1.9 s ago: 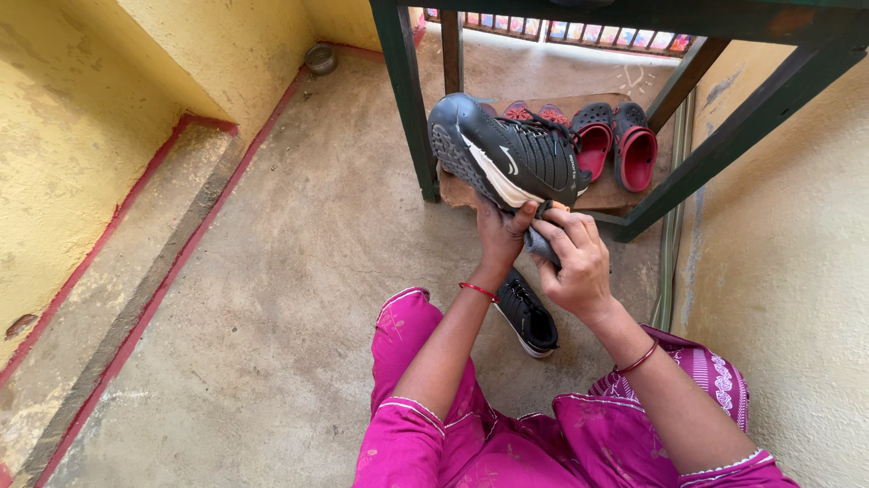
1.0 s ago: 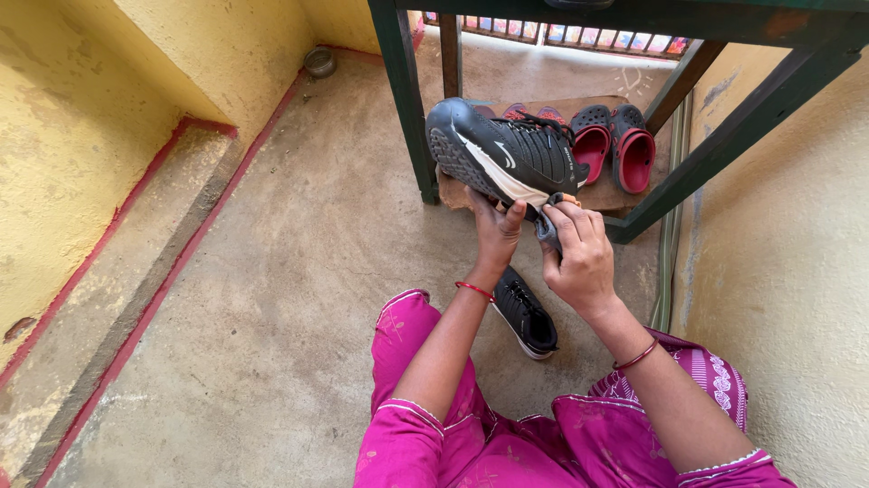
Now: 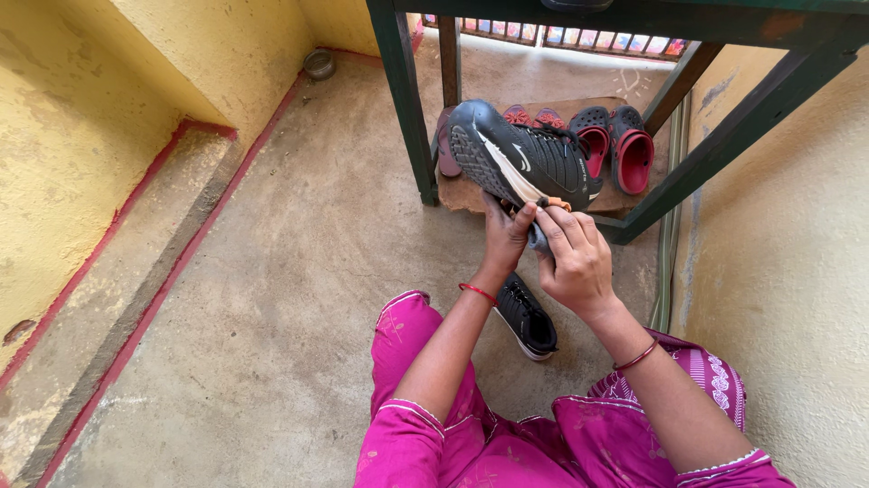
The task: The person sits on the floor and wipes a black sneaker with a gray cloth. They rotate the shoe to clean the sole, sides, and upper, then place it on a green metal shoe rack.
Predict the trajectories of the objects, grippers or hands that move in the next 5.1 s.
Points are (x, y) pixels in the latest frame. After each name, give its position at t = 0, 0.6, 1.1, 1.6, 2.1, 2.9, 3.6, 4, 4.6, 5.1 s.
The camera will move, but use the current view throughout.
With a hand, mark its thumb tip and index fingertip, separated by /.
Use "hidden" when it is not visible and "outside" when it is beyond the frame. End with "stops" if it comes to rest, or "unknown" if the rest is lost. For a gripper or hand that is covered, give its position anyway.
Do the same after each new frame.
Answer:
black sneaker with white sole trim: (517, 160) (521, 163) (523, 164) (529, 167) (560, 187) (567, 200) (578, 230) stops
gray cloth with orange patch: (540, 230) (544, 234) (546, 233) (573, 240) (577, 244) (592, 243) (632, 227) (649, 224) (658, 221) (644, 219)
left hand: (531, 206)/(505, 178) (528, 205)/(507, 179) (529, 203)/(508, 181) (524, 199)/(509, 174) (567, 234)/(538, 186) (570, 245)/(543, 194) (571, 268)/(553, 203) (569, 271)/(553, 205) (561, 270)/(551, 210) (561, 267)/(547, 206)
right hand: (542, 244)/(539, 208) (545, 246)/(537, 213) (546, 244)/(539, 212) (562, 238)/(571, 208) (571, 235)/(574, 201) (586, 232)/(586, 205) (631, 209)/(629, 189) (652, 196)/(662, 179) (657, 193)/(672, 179) (634, 200)/(644, 184)

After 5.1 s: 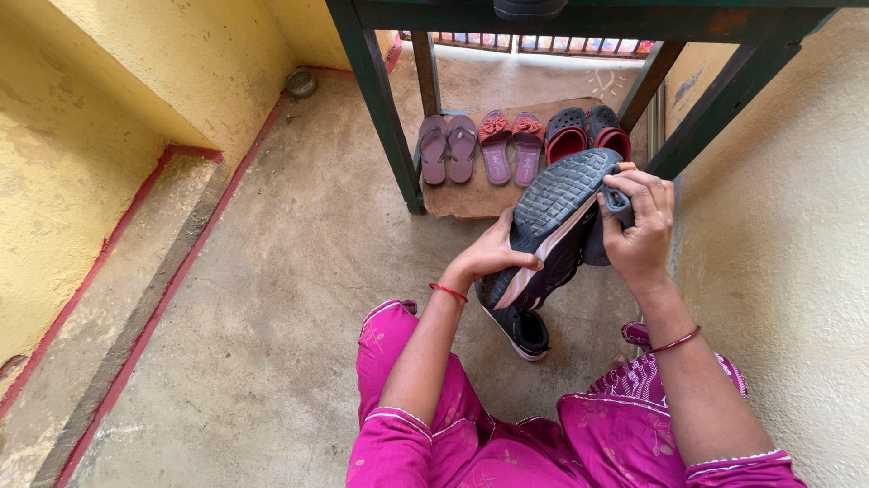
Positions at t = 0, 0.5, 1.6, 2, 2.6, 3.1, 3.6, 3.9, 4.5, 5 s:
black sneaker with white sole trim: (551, 230) (540, 215) (523, 193) (543, 207) (533, 213) (525, 217) (530, 227) (539, 230) stops
gray cloth with orange patch: (611, 213) (570, 227) (552, 227) (589, 209) (568, 225) (560, 230) (561, 229) (587, 213) stops
left hand: (538, 265)/(524, 206) (535, 244)/(523, 201) (509, 218)/(511, 191) (519, 237)/(527, 194) (529, 232)/(517, 187) (527, 224)/(525, 191) (534, 232)/(532, 193) (540, 241)/(538, 198) stops
right hand: (600, 195)/(608, 179) (566, 237)/(558, 206) (565, 248)/(546, 214) (589, 214)/(584, 190) (576, 237)/(556, 214) (567, 246)/(544, 222) (570, 245)/(546, 224) (592, 218)/(573, 202) (591, 219)/(580, 196) (591, 214)/(585, 192)

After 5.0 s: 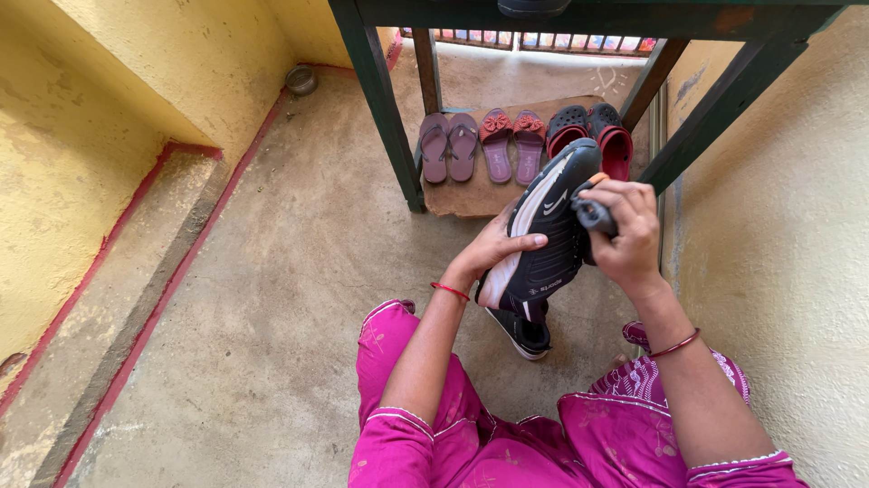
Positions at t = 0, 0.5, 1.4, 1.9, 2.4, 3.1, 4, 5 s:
black sneaker with white sole trim: (542, 230) (545, 231) (547, 236) (542, 240) (538, 243) (534, 243) (541, 246) (536, 253)
gray cloth with orange patch: (592, 213) (596, 216) (619, 209) (608, 210) (575, 225) (565, 232) (605, 210) (568, 225)
left hand: (542, 242)/(536, 199) (545, 245)/(539, 197) (534, 243)/(541, 209) (520, 223)/(539, 217) (530, 220)/(539, 221) (534, 220)/(529, 223) (545, 229)/(539, 220) (548, 244)/(530, 210)
right hand: (591, 215)/(586, 192) (595, 216)/(588, 200) (600, 199)/(611, 185) (592, 208)/(600, 188) (581, 233)/(565, 211) (573, 243)/(548, 224) (602, 205)/(600, 184) (575, 240)/(551, 223)

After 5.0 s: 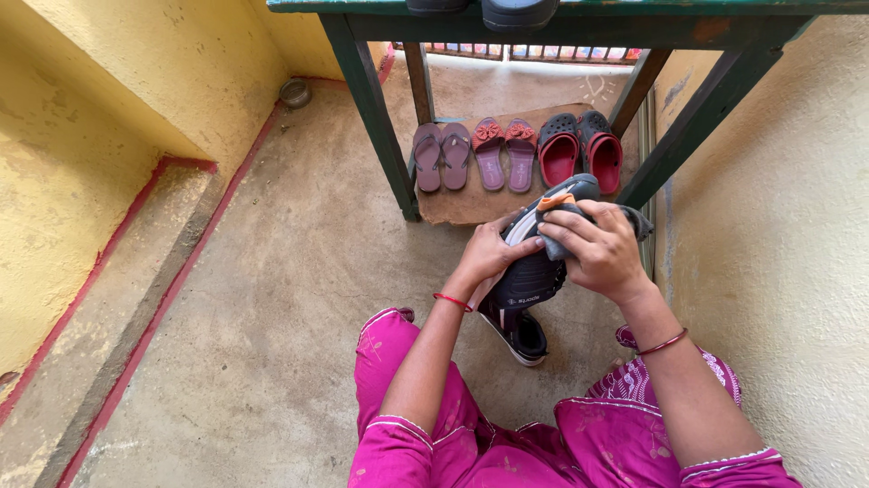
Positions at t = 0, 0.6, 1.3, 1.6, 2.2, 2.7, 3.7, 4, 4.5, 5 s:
gray cloth with orange patch: (563, 226) (608, 217) (612, 220) (613, 215) (589, 214) (590, 211) (612, 224) (613, 220) (609, 214) (578, 221)
left hand: (543, 245)/(525, 211) (545, 244)/(531, 220) (542, 248)/(534, 221) (546, 254)/(530, 210) (547, 249)/(526, 213) (550, 249)/(531, 217) (546, 246)/(536, 225) (546, 245)/(537, 225) (546, 245)/(536, 227) (544, 241)/(532, 231)
right hand: (571, 241)/(546, 225) (600, 193)/(607, 180) (610, 196)/(612, 180) (602, 202)/(607, 187) (585, 226)/(573, 200) (596, 221)/(583, 196) (615, 192)/(616, 185) (609, 194)/(612, 184) (597, 206)/(601, 187) (584, 230)/(566, 208)

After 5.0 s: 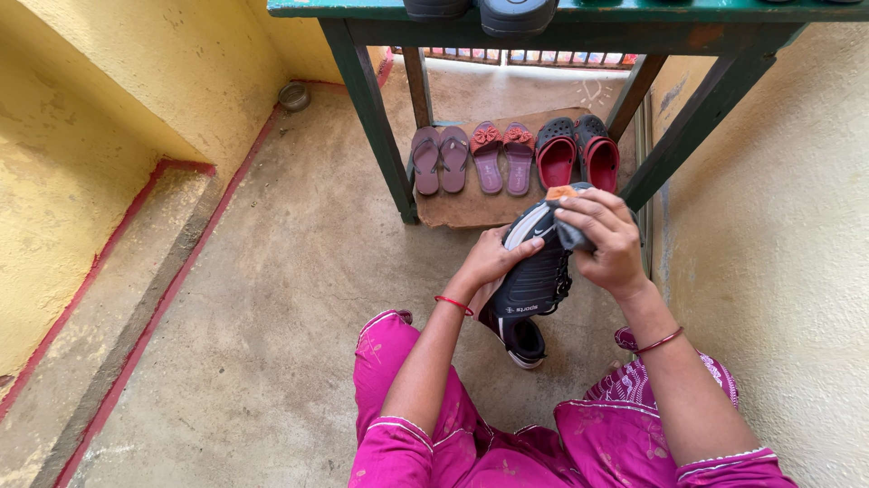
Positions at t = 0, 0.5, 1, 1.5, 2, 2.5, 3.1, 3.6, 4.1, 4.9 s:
black sneaker with white sole trim: (535, 258) (540, 259) (541, 257) (534, 250) (494, 229) (500, 229) (534, 196) (530, 198) (532, 194) (526, 200)
gray cloth with orange patch: (572, 224) (580, 217) (608, 217) (594, 227) (556, 247) (554, 268) (573, 249) (569, 251) stops
left hand: (539, 244)/(528, 235) (545, 243)/(534, 237) (539, 241)/(534, 238) (515, 226)/(530, 226) (443, 201)/(494, 190) (452, 198)/(503, 193) (513, 242)/(501, 182) (504, 241)/(484, 179) (503, 241)/(487, 190) (490, 224)/(482, 189)
right hand: (578, 233)/(560, 212) (585, 221)/(571, 202) (601, 194)/(603, 179) (588, 204)/(582, 190) (540, 236)/(535, 213) (535, 235)/(523, 223) (564, 210)/(560, 197) (551, 216)/(557, 199) stops

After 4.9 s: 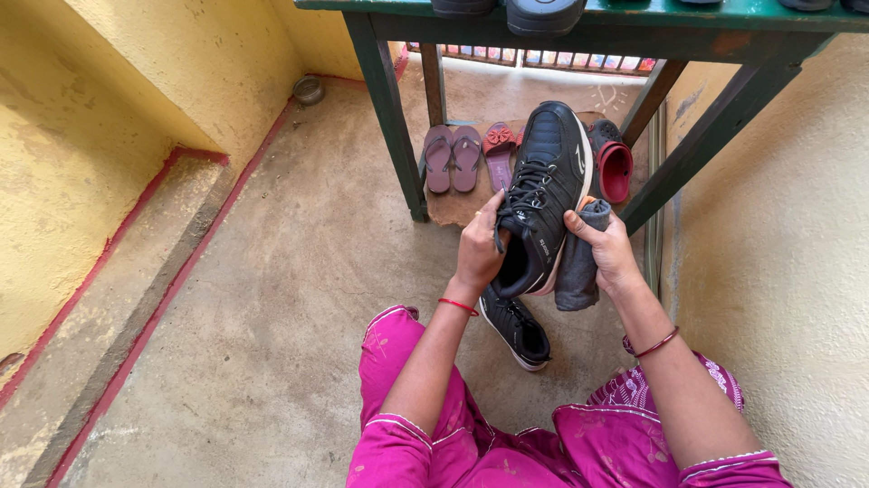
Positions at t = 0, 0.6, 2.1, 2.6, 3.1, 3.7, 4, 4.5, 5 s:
black sneaker with white sole trim: (543, 201) (563, 228) (560, 236) (547, 224) (562, 224) (562, 236) (559, 232) (558, 245) (555, 237)
gray cloth with orange patch: (581, 255) (624, 225) (601, 241) (581, 224) (596, 199) (619, 220) (613, 214) (607, 221) (605, 220)
left hand: (506, 223)/(500, 188) (526, 242)/(532, 203) (532, 248)/(541, 210) (518, 233)/(521, 199) (532, 241)/(540, 207) (531, 249)/(551, 222) (528, 247)/(549, 220) (529, 253)/(550, 226) (526, 246)/(543, 220)
right hand: (571, 215)/(574, 204) (607, 190)/(631, 184) (590, 209)/(631, 191) (575, 234)/(585, 186) (571, 215)/(596, 179) (600, 218)/(598, 200) (601, 227)/(586, 205) (590, 224)/(585, 204) (593, 224)/(587, 204)

